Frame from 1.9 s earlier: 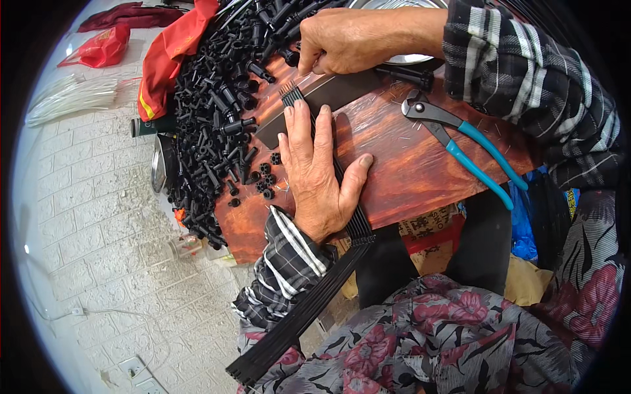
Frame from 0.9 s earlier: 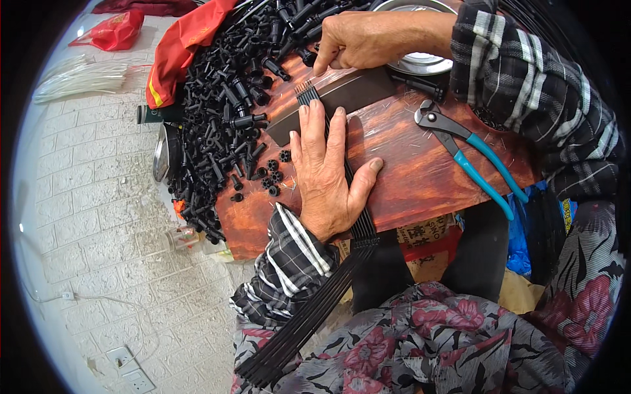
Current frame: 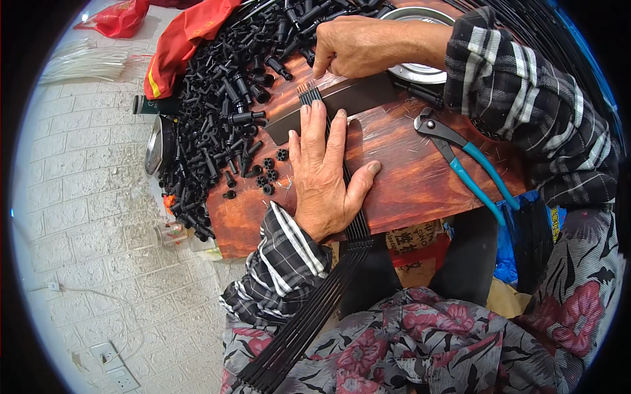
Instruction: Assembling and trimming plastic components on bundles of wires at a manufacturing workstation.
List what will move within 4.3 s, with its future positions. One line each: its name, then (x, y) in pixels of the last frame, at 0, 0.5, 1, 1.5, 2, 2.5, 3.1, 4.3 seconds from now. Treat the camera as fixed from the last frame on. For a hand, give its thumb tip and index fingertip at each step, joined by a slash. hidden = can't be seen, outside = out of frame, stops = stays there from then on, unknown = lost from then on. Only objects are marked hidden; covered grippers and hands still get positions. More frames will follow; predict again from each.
bundle of black wired ribs: (357, 227) (357, 227) (357, 228) (360, 225) (357, 237) (341, 193) (356, 355) (414, 313)
right hand: (343, 64)/(318, 69) (339, 64)/(319, 73) (333, 62)/(329, 69) (310, 69)/(319, 62) (378, 279)/(346, 243) (282, 259)/(297, 232) outside/(232, 357) (430, 320)/(419, 291)

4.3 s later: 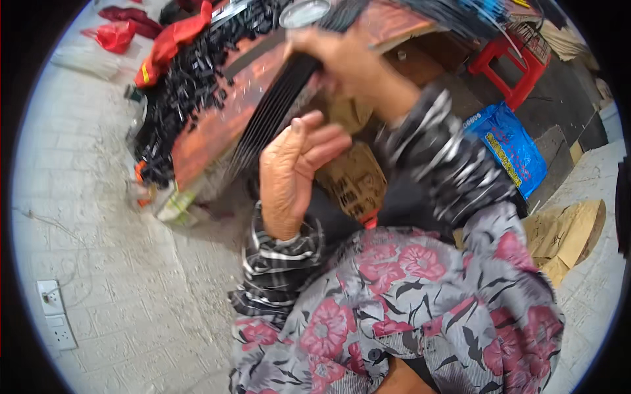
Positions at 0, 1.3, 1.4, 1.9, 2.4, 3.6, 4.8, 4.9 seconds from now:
bundle of black wired ribs: (294, 81) (276, 169) (273, 174) (321, 215) (317, 220) (316, 215) (311, 207) (310, 208)
left hand: (277, 126)/(306, 126) (200, 169)/(212, 155) (156, 136)/(181, 112) (95, 185)/(167, 94) (251, 169)/(264, 159) (262, 177)/(267, 170) (225, 168)/(251, 151) (224, 167)/(250, 152)
right hand: (283, 44)/(286, 59) (271, 194)/(291, 176) (269, 203)/(291, 185) (282, 193)/(304, 198) (280, 204)/(301, 212) (280, 204)/(308, 213) (282, 192)/(299, 206) (274, 190)/(301, 211)

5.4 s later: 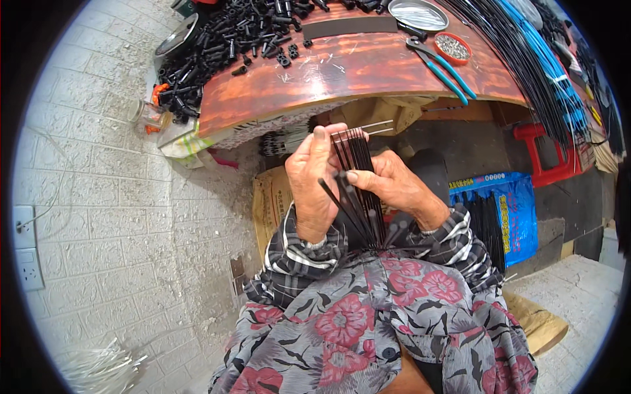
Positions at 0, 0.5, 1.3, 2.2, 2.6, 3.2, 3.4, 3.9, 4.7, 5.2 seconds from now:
long black plastic runner sleeve: hidden hidden hidden (226, 76) (308, 140) (310, 137) (312, 137) (312, 137) (315, 131) (309, 148)
left hand: (315, 130)/(340, 128) (265, 109)/(275, 101) (220, 46)/(220, 45) (254, 77)/(248, 69) (318, 128)/(319, 112) (321, 125)/(321, 108) (321, 125)/(324, 108) (325, 130)/(325, 107) (327, 128)/(328, 103) (329, 141)/(329, 113)

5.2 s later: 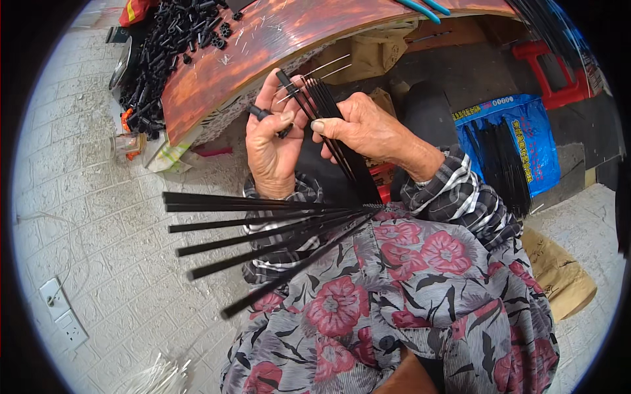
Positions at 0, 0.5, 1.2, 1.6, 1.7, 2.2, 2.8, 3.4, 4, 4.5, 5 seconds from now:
small black plastic notched cap: (284, 79) (278, 81) (283, 81) (282, 83) (280, 83) (278, 90) (273, 98) (277, 98) (288, 90) (295, 85) (291, 89)
long black plastic runner sleeve: (268, 120) (268, 114) (270, 119) (270, 122) (268, 124) (266, 126) (262, 134) (260, 134) (272, 125) (276, 126) (251, 72)
left hand: (286, 106)/(281, 75) (279, 89)/(277, 89) (279, 92)/(280, 90) (276, 93)/(278, 97) (275, 94)/(277, 97) (268, 101)/(274, 96) (259, 109)/(269, 101) (266, 111)/(260, 88) (280, 110)/(271, 82) (279, 111)/(277, 88) (240, 65)/(254, 52)
right hand: (316, 126)/(324, 141) (310, 121)/(334, 125) (308, 113)/(332, 124) (309, 112)/(343, 123) (310, 109)/(346, 122) (308, 118)/(337, 130) (304, 122)/(320, 134) (307, 126)/(324, 136) (304, 118)/(290, 96) (309, 108)/(296, 93) (309, 111)/(295, 100)

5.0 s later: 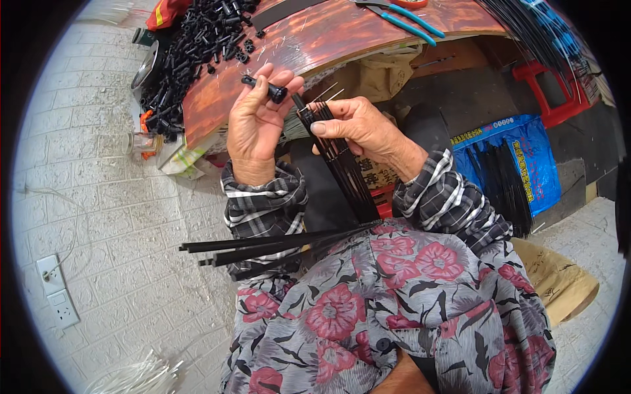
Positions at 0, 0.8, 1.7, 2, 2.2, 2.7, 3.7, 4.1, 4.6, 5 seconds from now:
bundle of black wired ribs: (350, 179) (349, 179) (351, 179) (354, 177) (355, 176) (353, 175) (345, 181) (346, 180) (353, 168) (334, 162)
long black plastic runner sleeve: (265, 88) (280, 83) (288, 85) (296, 86) (299, 85) (294, 86) (267, 103) (271, 99) (296, 79) (274, 84)
left hand: (256, 80)/(269, 70) (278, 85)/(280, 67) (290, 93)/(289, 60) (310, 115)/(292, 62) (311, 116)/(298, 65) (312, 115)/(294, 70) (265, 124)/(254, 81) (265, 120)/(267, 76) (230, 182)/(240, 117) (292, 118)/(279, 110)
right hand: (316, 126)/(304, 116) (314, 125)/(306, 118) (316, 122)/(312, 119) (320, 119)/(314, 114) (319, 120)/(314, 114) (316, 120)/(314, 119) (296, 141)/(291, 133) (300, 138)/(292, 130) (308, 126)/(304, 122) (301, 125)/(292, 116)

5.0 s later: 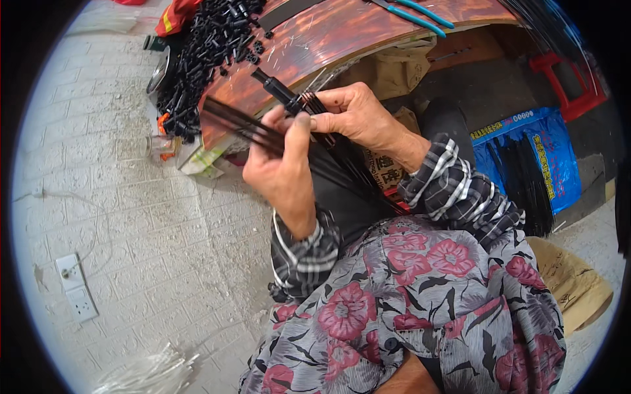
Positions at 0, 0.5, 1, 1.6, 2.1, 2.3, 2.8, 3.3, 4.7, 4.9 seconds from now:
bundle of black wired ribs: (340, 163) (330, 178) (336, 170) (331, 168) (333, 166) (337, 165) (330, 171) (328, 166) (320, 158) (322, 156)
long black plastic runner sleeve: (276, 89) (251, 110) (254, 107) (252, 109) (256, 100) (261, 97) (249, 96) (250, 85) (237, 80) (240, 76)
left hand: (294, 121)/(282, 114) (276, 121)/(272, 118) (266, 120)/(270, 118) (263, 124)/(267, 114) (262, 119)/(269, 104) (265, 116)/(274, 102) (266, 105)/(278, 108) (263, 97)/(271, 98) (241, 91)/(256, 86) (247, 89)/(259, 83)
right hand: (306, 127)/(297, 119) (289, 143)/(285, 126) (296, 132)/(319, 140) (292, 133)/(311, 143) (296, 126)/(316, 140) (299, 124)/(321, 141) (289, 128)/(310, 140) (283, 122)/(303, 131) (272, 114)/(303, 123) (275, 114)/(308, 120)

